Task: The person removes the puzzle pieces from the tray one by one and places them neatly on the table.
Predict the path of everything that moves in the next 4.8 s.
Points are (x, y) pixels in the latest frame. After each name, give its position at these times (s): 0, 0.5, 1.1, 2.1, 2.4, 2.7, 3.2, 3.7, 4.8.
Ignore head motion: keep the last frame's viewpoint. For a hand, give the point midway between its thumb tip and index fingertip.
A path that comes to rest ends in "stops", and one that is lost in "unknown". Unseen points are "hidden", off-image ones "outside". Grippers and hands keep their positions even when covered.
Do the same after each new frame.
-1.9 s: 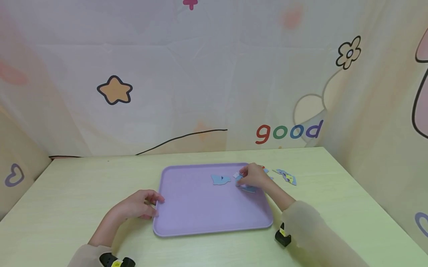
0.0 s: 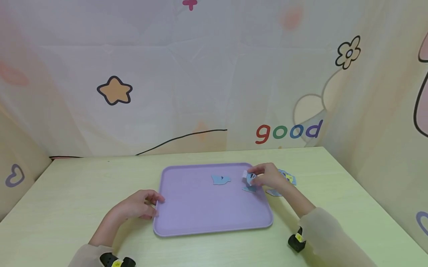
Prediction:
blue puzzle piece with pink corner: (249, 177) (264, 180) (280, 183) (290, 191) (291, 191) (290, 191) (290, 194) (290, 194) hidden
right hand: (250, 174) (263, 176) (278, 179) (290, 186) (292, 186) (292, 186) (283, 182) (267, 180) (251, 185)

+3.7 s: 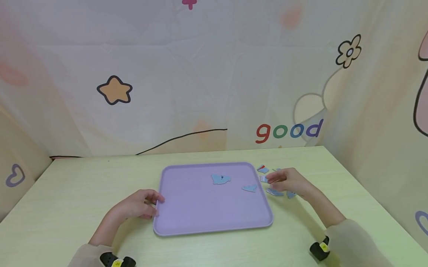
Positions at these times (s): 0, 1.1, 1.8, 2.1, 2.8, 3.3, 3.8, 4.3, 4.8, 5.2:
small blue triangular puzzle piece: (250, 188) (250, 188) (248, 190) (249, 189) (255, 189) (263, 189) (273, 195) (277, 199) stops
right hand: (267, 179) (251, 184) (251, 185) (250, 186) (257, 183) (263, 187) (273, 192) (277, 196) stops

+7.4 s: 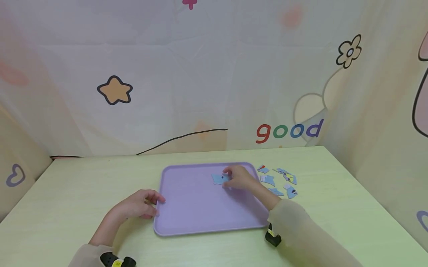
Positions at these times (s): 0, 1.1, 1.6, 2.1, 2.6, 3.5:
large blue puzzle piece with dark dot: (221, 179) (220, 183) (232, 183) (248, 181) (273, 185) (298, 204)
right hand: (225, 176) (227, 180) (237, 180) (254, 180) (277, 182) (302, 200)

